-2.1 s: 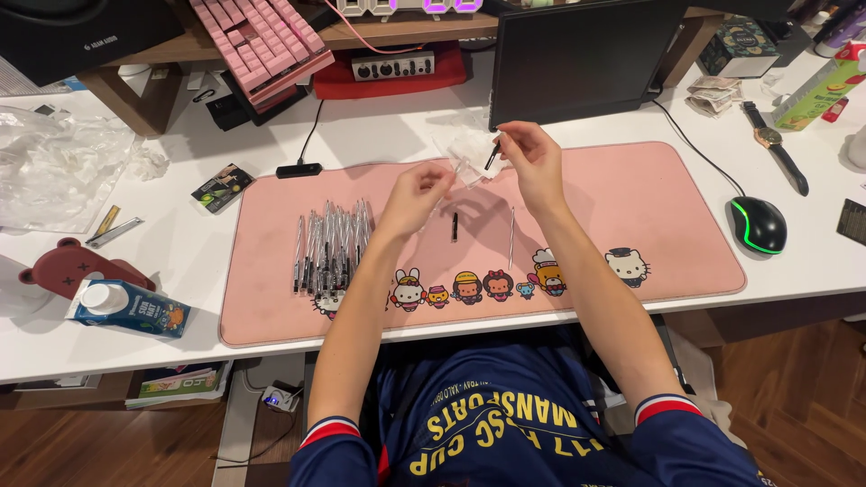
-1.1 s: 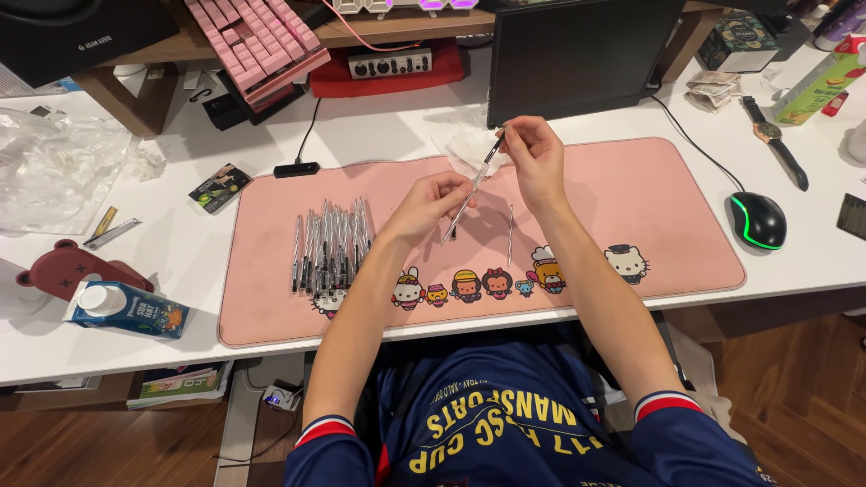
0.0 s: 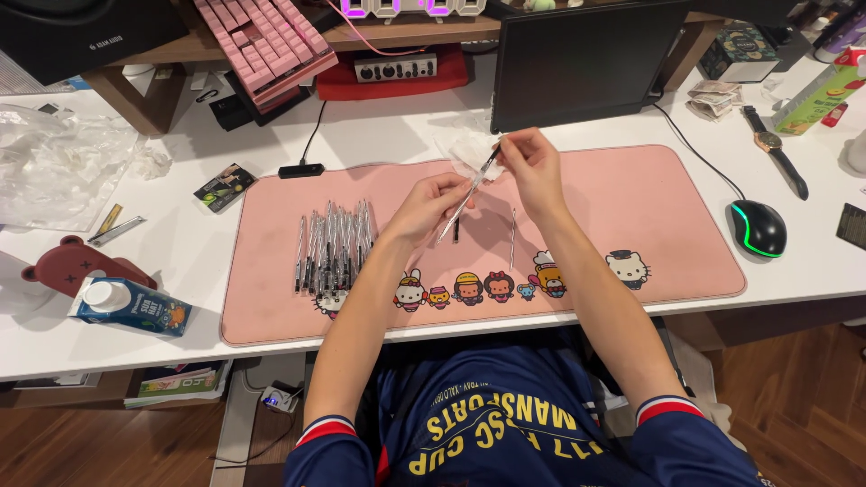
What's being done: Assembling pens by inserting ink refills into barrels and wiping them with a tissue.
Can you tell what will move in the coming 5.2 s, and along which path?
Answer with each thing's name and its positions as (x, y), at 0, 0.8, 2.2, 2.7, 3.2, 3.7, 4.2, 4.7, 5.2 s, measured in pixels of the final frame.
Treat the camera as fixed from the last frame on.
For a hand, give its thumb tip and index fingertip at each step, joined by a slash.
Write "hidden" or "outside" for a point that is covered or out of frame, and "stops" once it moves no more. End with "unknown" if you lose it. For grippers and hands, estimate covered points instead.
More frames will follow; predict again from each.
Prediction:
clear pen barrel: (459, 208) (453, 207) (467, 193) (461, 197) (467, 191) (444, 152) (422, 149) (482, 164) (491, 156)
black pen grip with refill: (490, 160) (477, 169) (483, 153) (477, 156) (485, 149) (479, 151) (458, 176) (454, 203) (461, 180)
left hand: (470, 185)/(476, 187) (470, 182)/(472, 181) (474, 188)/(475, 185) (469, 186)/(472, 181) (474, 191)/(474, 182) (437, 152)/(436, 148) (425, 148)/(436, 152) (465, 175)/(468, 168) (458, 170)/(478, 163)
right hand: (503, 142)/(503, 138) (482, 154)/(484, 151) (471, 170)/(484, 133) (470, 170)/(476, 136) (472, 165)/(485, 128) (493, 146)/(497, 143) (487, 152)/(472, 160) (489, 151)/(481, 157) (501, 142)/(487, 153)

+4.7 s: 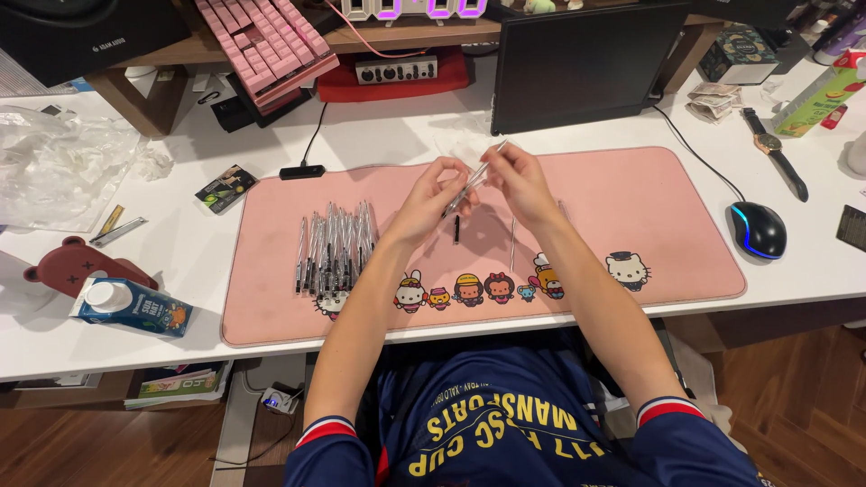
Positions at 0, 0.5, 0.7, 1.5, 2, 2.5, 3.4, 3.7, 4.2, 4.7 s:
clear pen barrel: (483, 165) (492, 157) (495, 154) (491, 161) (444, 161) (336, 225) hidden hidden hidden hidden
black pen grip with refill: (455, 204) (462, 182) (465, 181) (465, 195) hidden hidden hidden hidden hidden hidden
clear pen barrel: (563, 212) (563, 212) (563, 212) (563, 212) (563, 212) (563, 212) (563, 212) (566, 220) (505, 179) (439, 146)
left hand: (465, 177)/(469, 169) (459, 171)/(479, 165) (463, 173)/(480, 165) (478, 189)/(484, 187) (448, 192)/(447, 181) (332, 232)/(336, 221) (445, 197)/(434, 195) (468, 192)/(458, 193) (485, 174)/(491, 185) (448, 160)/(451, 159)
right hand: (490, 152)/(482, 159) (501, 144)/(487, 154) (504, 140)/(491, 151) (496, 147)/(493, 158) (486, 156)/(476, 153) (530, 185)/(528, 173) (565, 222)/(585, 230) (565, 223)/(579, 233) (523, 184)/(522, 187) (466, 150)/(470, 140)

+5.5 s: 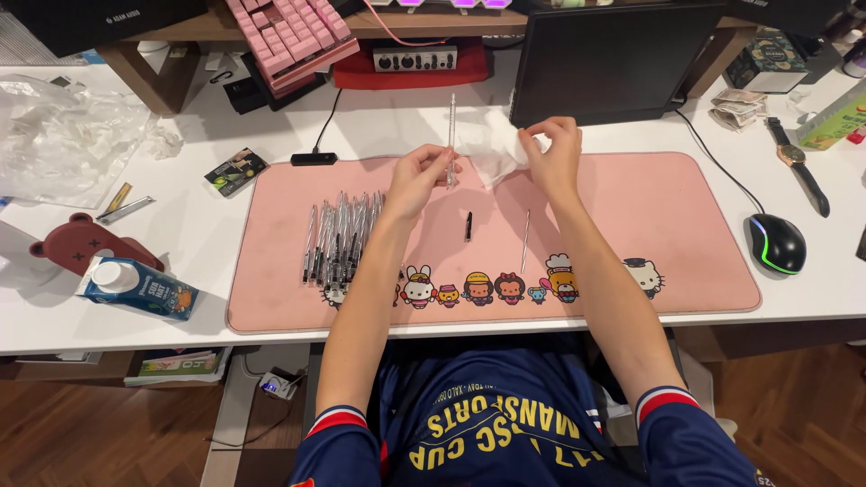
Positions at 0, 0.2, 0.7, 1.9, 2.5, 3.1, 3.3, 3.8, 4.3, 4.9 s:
clear pen barrel: (452, 139) (457, 143) (478, 158) (490, 160) (495, 167) (506, 161) (506, 156) (489, 131) (446, 153) (461, 154)
white tissue: (503, 135) (524, 117) (494, 129) (504, 134) (507, 134) (528, 124) (533, 120) (505, 137) (486, 165) (479, 184)
left hand: (452, 150)/(455, 153) (460, 153)/(462, 156) (483, 163)/(489, 159) (486, 166)/(489, 165) (485, 175)/(491, 176) (495, 177)/(494, 180) (492, 175)/(490, 178) (470, 156)/(477, 160) (439, 144)/(442, 148) (457, 145)/(461, 142)
right hand: (521, 135)/(527, 138) (540, 117)/(542, 122) (489, 143)/(491, 138) (491, 149)/(487, 147) (499, 143)/(489, 149) (525, 128)/(513, 133) (532, 121)/(522, 128) (508, 140)/(502, 140) (484, 164)/(480, 169) (473, 185)/(470, 193)

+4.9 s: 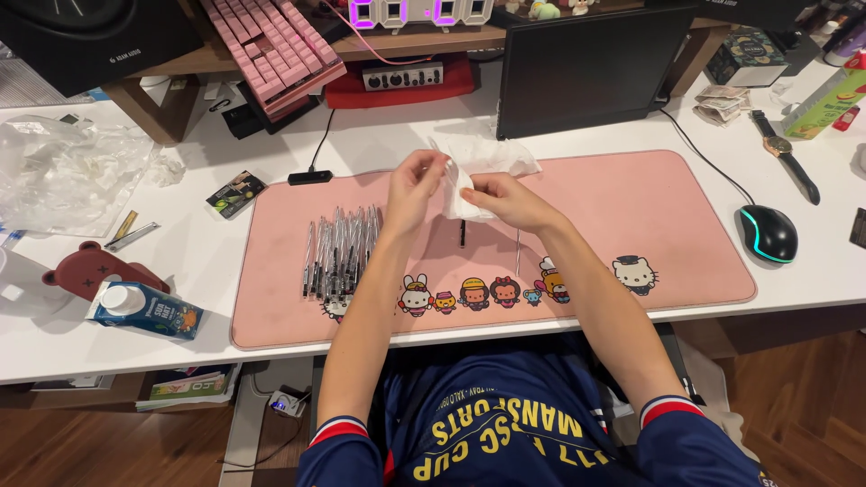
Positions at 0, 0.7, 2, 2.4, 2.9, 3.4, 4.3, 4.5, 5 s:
clear pen barrel: (445, 165) (437, 162) (440, 155) (404, 145) (430, 155) (438, 148) (430, 155) (427, 154) (438, 156)
white tissue: (464, 193) (464, 194) (465, 191) (474, 175) (498, 146) (488, 161) stops
small clear pen tip: (572, 228) (572, 228) (572, 228) (572, 228) (572, 228) (572, 228) (505, 144) (491, 141) (488, 154)
left hand: (444, 157)/(447, 154) (422, 148)/(427, 145) (453, 161)/(448, 159) (404, 143)/(405, 143) (428, 155)/(438, 151) (430, 157)/(444, 151) (433, 156)/(433, 156) stops
right hand: (463, 194)/(461, 202) (470, 187)/(461, 194) (477, 185)/(465, 189) (482, 177)/(473, 177) (508, 147)/(514, 136) (583, 209)/(593, 208) (506, 152)/(505, 142) (498, 145)/(494, 134) (494, 154)/(490, 149)

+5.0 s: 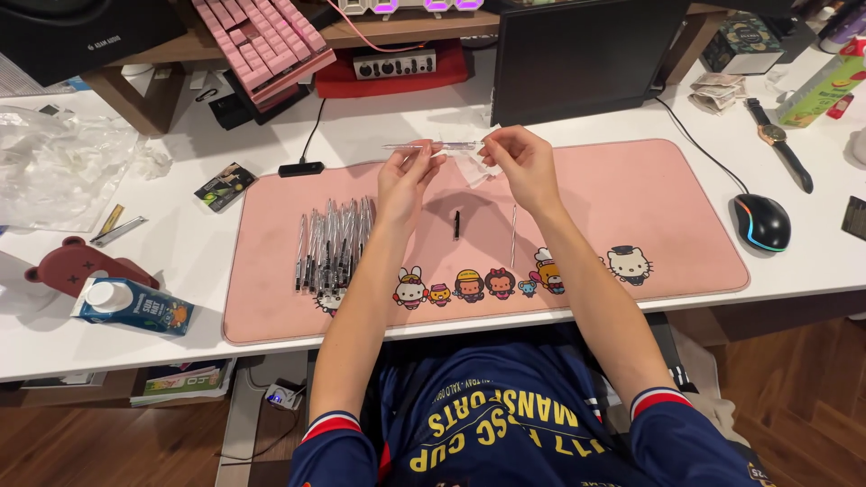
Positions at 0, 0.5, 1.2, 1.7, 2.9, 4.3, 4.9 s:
clear pen barrel: (432, 146) (435, 150) (447, 152) (454, 161) (434, 184) hidden (427, 220)
thin ink refill: (514, 235) (514, 235) (514, 235) (514, 235) (514, 235) (482, 173) (433, 145)
left hand: (428, 146)/(425, 144) (436, 151)/(432, 144) (446, 154)/(443, 151) (465, 167)/(459, 156) (441, 186)/(433, 179) (484, 181)/(488, 198) (437, 154)/(448, 155)
right hand: (488, 144)/(484, 139) (483, 148)/(480, 141) (490, 140)/(484, 129) (490, 140)/(493, 127) (508, 190)/(524, 201) (484, 159)/(489, 160) (493, 157)/(504, 139)

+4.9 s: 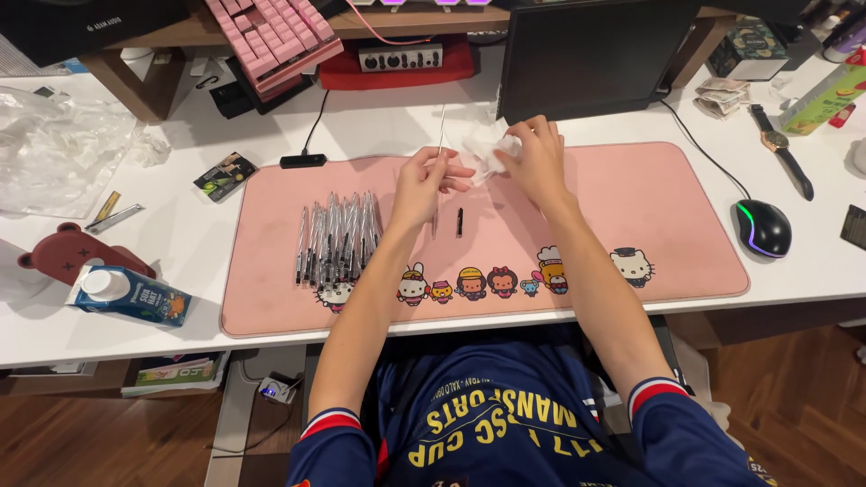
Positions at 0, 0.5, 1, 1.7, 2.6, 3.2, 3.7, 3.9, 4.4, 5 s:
thin ink refill: (441, 142) (455, 129) (461, 158) (483, 161) (472, 144) (459, 153) (452, 153) (425, 144) (432, 151) (441, 154)
white tissue: (492, 149) (519, 109) (475, 138) (494, 123) (469, 138) (459, 167) (459, 175) (456, 172) (499, 132) (502, 138)
left hand: (445, 152)/(456, 153) (451, 153)/(466, 167) (465, 165)/(478, 174) (478, 169)/(483, 180) (468, 171)/(472, 175) (457, 154)/(455, 148) (438, 142)/(439, 139) (406, 127)/(409, 125) (417, 139)/(420, 137) (440, 146)/(442, 143)
right hand: (500, 156)/(511, 138) (535, 112)/(536, 110) (469, 151)/(470, 150) (495, 132)/(491, 142) (471, 150)/(468, 155) (463, 168)/(464, 175) (457, 177)/(459, 186) (459, 177)/(462, 183) (517, 132)/(523, 132) (467, 160)/(466, 154)

